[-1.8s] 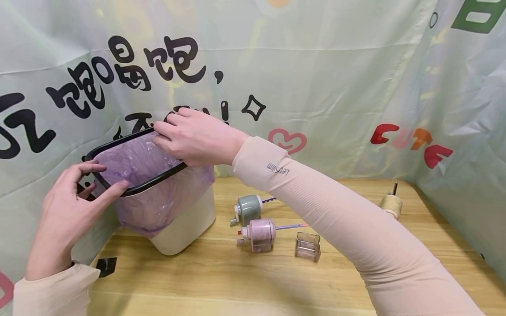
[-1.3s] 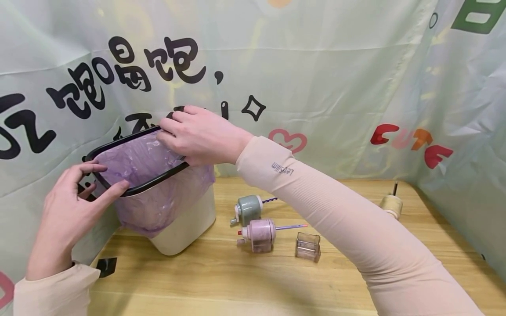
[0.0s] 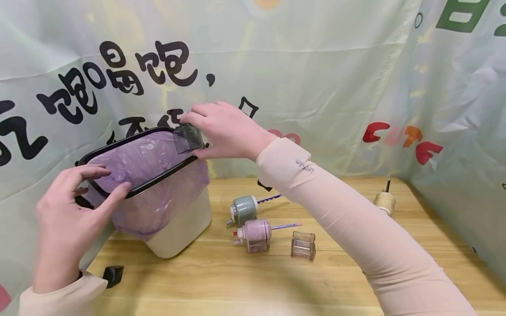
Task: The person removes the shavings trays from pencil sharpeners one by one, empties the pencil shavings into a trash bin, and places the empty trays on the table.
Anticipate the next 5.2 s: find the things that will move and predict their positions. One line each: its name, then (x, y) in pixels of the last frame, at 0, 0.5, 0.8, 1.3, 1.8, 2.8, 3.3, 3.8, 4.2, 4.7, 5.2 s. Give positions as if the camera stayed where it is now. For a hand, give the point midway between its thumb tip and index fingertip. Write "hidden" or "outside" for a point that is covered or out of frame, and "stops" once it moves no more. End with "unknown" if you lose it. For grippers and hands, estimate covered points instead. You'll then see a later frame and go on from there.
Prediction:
smoky gray-green shavings tray: (188, 138) (204, 140) (218, 143) (238, 154) (255, 166) (274, 187) (279, 196) (285, 203) (288, 208) stops
left hand: (121, 179) (151, 180) (175, 186) (211, 190) (232, 192) (243, 196) (246, 199) (246, 201) (246, 203) (246, 205) (246, 207)
right hand: (191, 138) (210, 138) (223, 143) (244, 154) (261, 166) (281, 187) (287, 196) (292, 203) (296, 208) stops

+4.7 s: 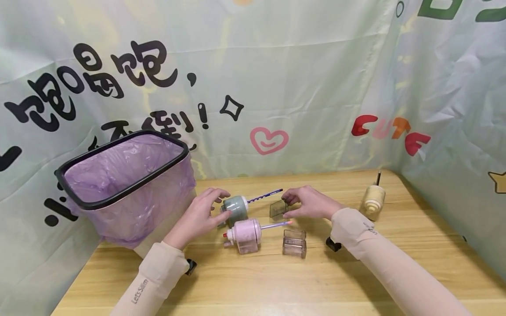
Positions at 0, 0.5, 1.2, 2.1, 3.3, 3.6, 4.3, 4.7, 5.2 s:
left hand: (234, 205) (234, 208) (233, 209) (234, 210) (231, 210) (231, 211) (232, 218) (240, 225) (249, 236)
right hand: (287, 209) (288, 209) (288, 210) (288, 212) (305, 198) (328, 195) (380, 193) (378, 195) (375, 195)

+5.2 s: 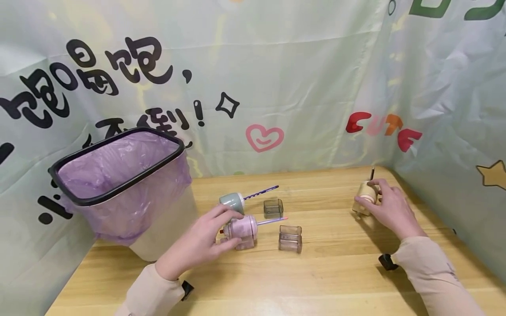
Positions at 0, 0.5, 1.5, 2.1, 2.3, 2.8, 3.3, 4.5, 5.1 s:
yellow pencil sharpener with black pencil: (366, 195) (366, 194) (365, 193) (363, 194) (362, 193) (356, 187) (346, 183) (321, 194) (304, 208)
clear yellowish shavings tray: (361, 207) (360, 206) (359, 205) (358, 206) (356, 206) (349, 201) (338, 197) (313, 211) (296, 225)
left hand: (245, 231) (245, 230) (248, 235) (249, 235) (249, 234) (249, 234) (249, 234) (250, 233) (255, 237)
right hand: (368, 190) (370, 191) (370, 191) (371, 194) (370, 193) (365, 189) (354, 185) (328, 197) (312, 210)

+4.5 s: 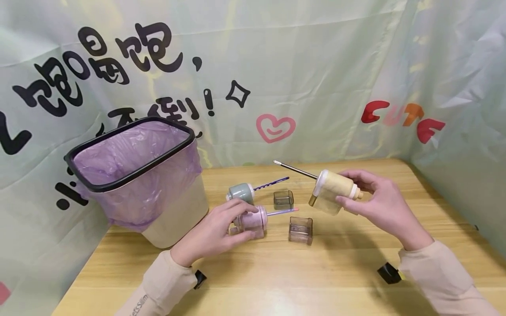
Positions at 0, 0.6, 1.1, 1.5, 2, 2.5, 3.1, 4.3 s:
yellow pencil sharpener with black pencil: (335, 187) (317, 200) (310, 207) (302, 214) (295, 219) (291, 222) (288, 225) (287, 222)
clear yellowish shavings tray: (326, 205) (308, 218) (300, 225) (292, 233) (286, 237) (285, 238) stops
left hand: (260, 225) (265, 229) (270, 233) (274, 235) (279, 233) stops
right hand: (342, 190) (324, 203) (316, 210) (308, 217) (301, 223) (296, 224) stops

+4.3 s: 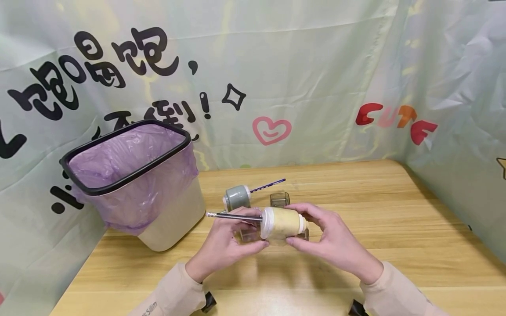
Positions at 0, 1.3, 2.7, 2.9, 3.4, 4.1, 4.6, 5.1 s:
right hand: (288, 226) (291, 228) (292, 233) stops

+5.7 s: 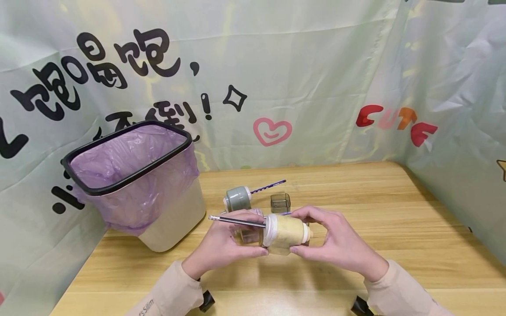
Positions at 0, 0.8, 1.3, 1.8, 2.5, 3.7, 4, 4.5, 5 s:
yellow pencil sharpener with black pencil: (285, 231) (285, 230) (285, 230) (286, 229) (287, 228) (287, 229) (288, 228) (289, 227) (297, 217)
clear yellowish shavings tray: (278, 248) (279, 248) (278, 247) (279, 247) (279, 245) (277, 245) (277, 244) (274, 241) (267, 227)
left hand: (271, 240) (270, 239) (270, 240) (271, 239) (272, 238) (271, 239) (270, 238) (269, 238) (263, 229)
right hand: (294, 237) (294, 236) (294, 236) (295, 235) (295, 233) (297, 233) (297, 232) (298, 231) (307, 222)

